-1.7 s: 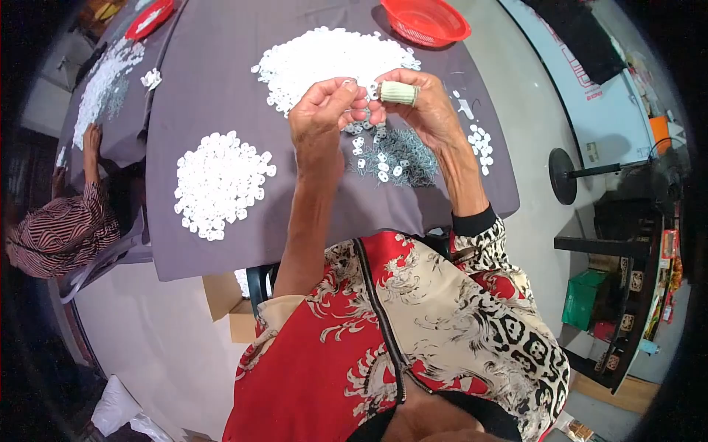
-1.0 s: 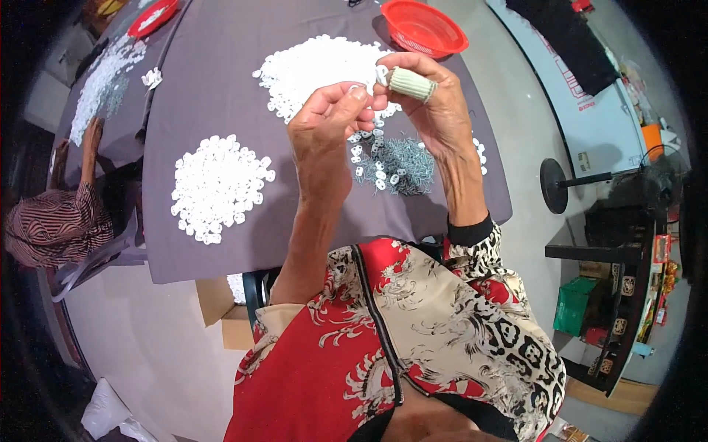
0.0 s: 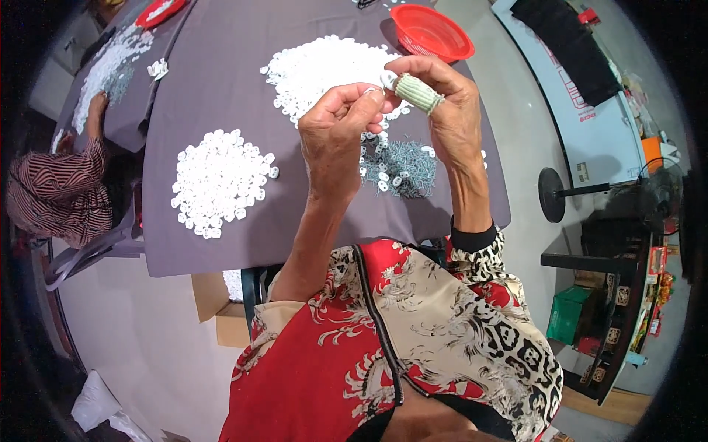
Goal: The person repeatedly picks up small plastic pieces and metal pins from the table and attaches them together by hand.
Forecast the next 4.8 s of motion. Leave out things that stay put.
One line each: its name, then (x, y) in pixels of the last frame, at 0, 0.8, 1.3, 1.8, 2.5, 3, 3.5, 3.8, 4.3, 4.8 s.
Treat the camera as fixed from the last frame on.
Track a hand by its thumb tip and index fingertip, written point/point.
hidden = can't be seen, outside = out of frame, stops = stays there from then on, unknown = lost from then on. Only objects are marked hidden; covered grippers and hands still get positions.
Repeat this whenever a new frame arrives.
white plastic piece with metal pins: (374, 91) (376, 89) (377, 92) (373, 94) (376, 94) (376, 95) (376, 97) (376, 99) (380, 110) (240, 165)
small white plastic piece: (388, 80) (386, 82) (382, 87) (380, 93) (381, 98) (381, 99) (380, 101) (379, 103) (382, 114) hidden
left hand: (374, 93)/(377, 89) (377, 91)/(379, 89) (377, 95)/(375, 89) (365, 91)/(373, 93) (372, 91)/(377, 96) (372, 93)/(375, 96) (371, 95)/(373, 97) (371, 98)/(375, 100) (375, 109)/(379, 111) (237, 166)/(233, 164)
right hand: (403, 85)/(391, 70) (398, 89)/(389, 75) (397, 93)/(387, 79) (393, 106)/(381, 80) (395, 114)/(385, 90) (390, 118)/(386, 93) (392, 117)/(390, 104) (392, 118)/(394, 110) (385, 126)/(387, 113) (386, 134)/(376, 128)

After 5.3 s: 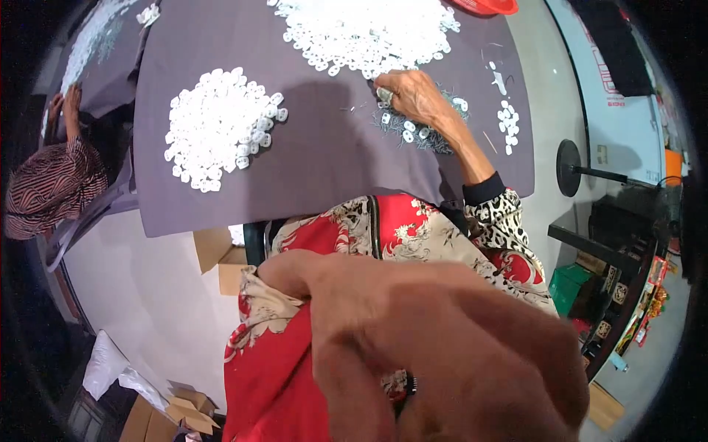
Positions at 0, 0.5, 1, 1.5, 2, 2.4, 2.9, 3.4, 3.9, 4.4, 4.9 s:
small white plastic piece: hidden hidden hidden hidden hidden hidden hidden (383, 83) (427, 35) (440, 34) (439, 40)
small metal pins: hidden hidden (382, 91) (379, 136) (396, 127) (412, 121) (410, 118) (420, 100) (440, 35) (452, 30) (452, 39)
left hand: (387, 316)/(451, 259) (459, 293)/(462, 270) (376, 123)/(380, 132) (382, 136)/(386, 149) (379, 133)/(380, 137) (376, 111)/(376, 107) (375, 101)/(374, 98) (382, 81)/(382, 83) (427, 37)/(418, 26) (442, 42)/(439, 26) (441, 44)/(438, 32)
right hand: (399, 91)/(379, 84) (346, 108)/(341, 103) (394, 104)/(390, 100) (401, 146)/(388, 135) (406, 134)/(400, 130) (424, 129)/(416, 122) (419, 124)/(415, 122) (429, 108)/(425, 108) (458, 44)/(448, 33) (470, 44)/(460, 30) (471, 47)/(460, 38)

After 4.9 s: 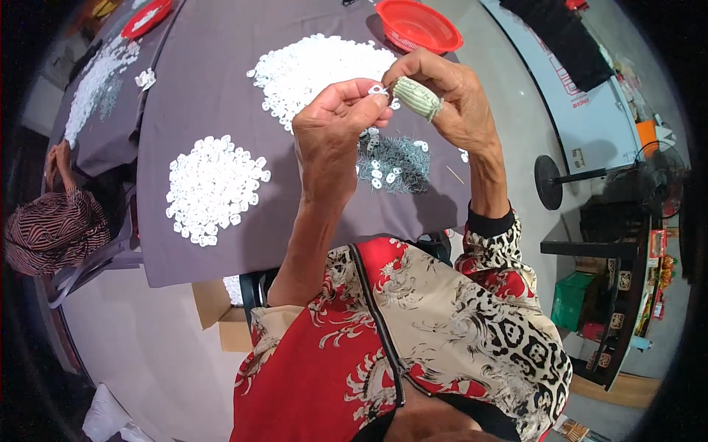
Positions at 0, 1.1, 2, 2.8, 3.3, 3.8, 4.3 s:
small white plastic piece: (378, 92) (366, 88) (368, 94) (313, 81) (269, 84) (279, 84) (333, 91)
small white plastic piece: hidden hidden hidden hidden hidden (309, 135) (357, 91)
small metal pins: (387, 88) (375, 83) (371, 90) hidden hidden hidden hidden
left hand: (378, 95)/(378, 85) (366, 92)/(364, 85) (370, 96)/(370, 92) (306, 83)/(308, 81) (258, 87)/(262, 82) (271, 86)/(275, 84) (323, 91)/(327, 90)
right hand: (402, 92)/(394, 86) (388, 81)/(379, 75) (385, 90)/(379, 88) (377, 121)/(376, 119) (319, 135)/(308, 130) (320, 150)/(321, 145) (373, 86)/(354, 81)

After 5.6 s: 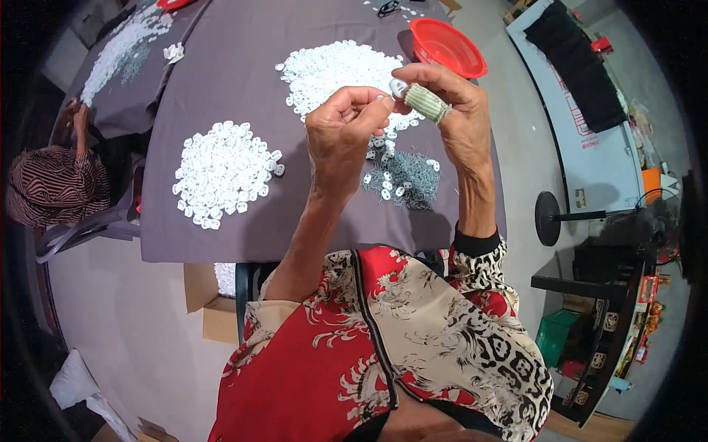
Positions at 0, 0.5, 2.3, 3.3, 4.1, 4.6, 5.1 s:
small white plastic piece: (387, 98) (387, 96) (378, 98) (383, 100) (384, 108) (361, 101) (333, 109)
small white plastic piece: (398, 87) (394, 90) (387, 108) (388, 108) (387, 113) (363, 103) (335, 110)
left hand: (387, 98)/(386, 99) (386, 101)/(381, 94) (379, 99)/(383, 105) (382, 100)/(386, 107) (381, 108)/(382, 113) (359, 99)/(363, 105) (330, 107)/(333, 108)
right hand: (409, 96)/(399, 74) (406, 101)/(394, 81) (396, 122)/(393, 99) (409, 125)/(397, 105) (399, 126)/(390, 111) (393, 126)/(389, 108) (379, 124)/(374, 126)

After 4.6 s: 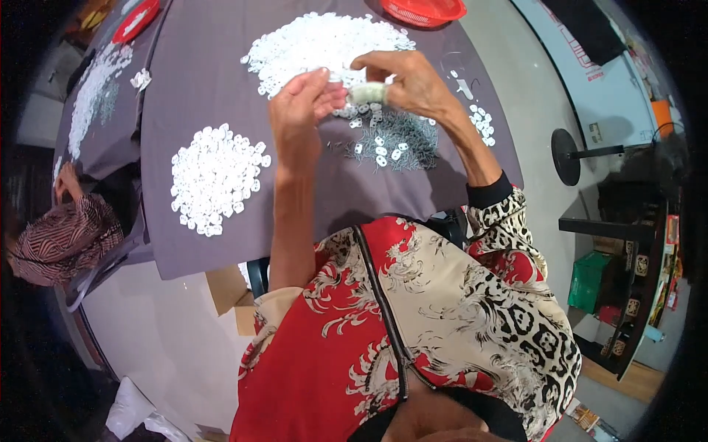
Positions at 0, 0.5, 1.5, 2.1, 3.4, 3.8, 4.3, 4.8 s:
small white plastic piece: (327, 72) (303, 86) (307, 96) (235, 166) hidden hidden hidden hidden
small white plastic piece: (330, 73) (305, 87) (309, 96) (236, 166) hidden hidden hidden hidden
small metal pins: hidden hidden hidden hidden (350, 148) (362, 144) (365, 156) (365, 175)
left hand: (322, 71)/(332, 75) (298, 86)/(305, 86) (303, 100)/(303, 101) (232, 169)/(228, 165) (350, 151)/(350, 153) (357, 146)/(361, 151) (324, 116)/(322, 102) (328, 144)/(334, 129)
right hand: (370, 89)/(362, 71) (356, 90)/(352, 93) (352, 88)/(343, 88) (441, 108)/(433, 105) (368, 152)/(355, 141) (373, 148)/(366, 142) (375, 160)/(370, 154) (373, 179)/(369, 171)

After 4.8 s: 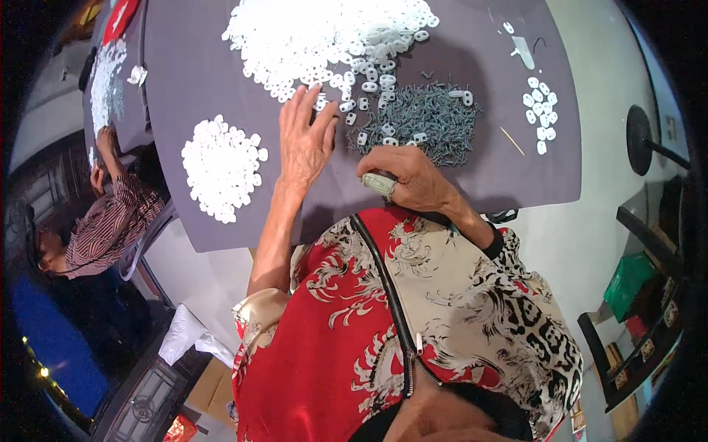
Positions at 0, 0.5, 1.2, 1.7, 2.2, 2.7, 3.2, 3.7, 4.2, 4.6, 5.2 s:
small white plastic piece: hidden (293, 108) (312, 105) (293, 105) (262, 157) (260, 162) (257, 149) (256, 143) (278, 121) (279, 123) (269, 151)
small metal pins: (361, 177) (360, 187) (350, 191) (313, 100) (268, 158) (263, 162) (258, 148) (259, 148) (277, 128) (285, 127) (282, 138)
left hand: (331, 122)/(336, 105) (294, 122)/(294, 110) (316, 114)/(318, 108) (279, 118)/(291, 96) (252, 173)/(261, 142) (246, 182)/(260, 146) (242, 172)/(264, 129) (257, 155)/(246, 142) (270, 138)/(282, 111) (267, 142)/(276, 106) (265, 166)/(265, 131)
right hand: (371, 181)/(366, 172) (372, 190)/(364, 182) (363, 193)/(355, 185) (330, 101)/(318, 96) (290, 159)/(269, 151) (275, 169)/(264, 149) (279, 154)/(261, 142) (276, 152)/(266, 138) (295, 129)/(284, 117) (302, 122)/(295, 111) (303, 143)/(287, 130)

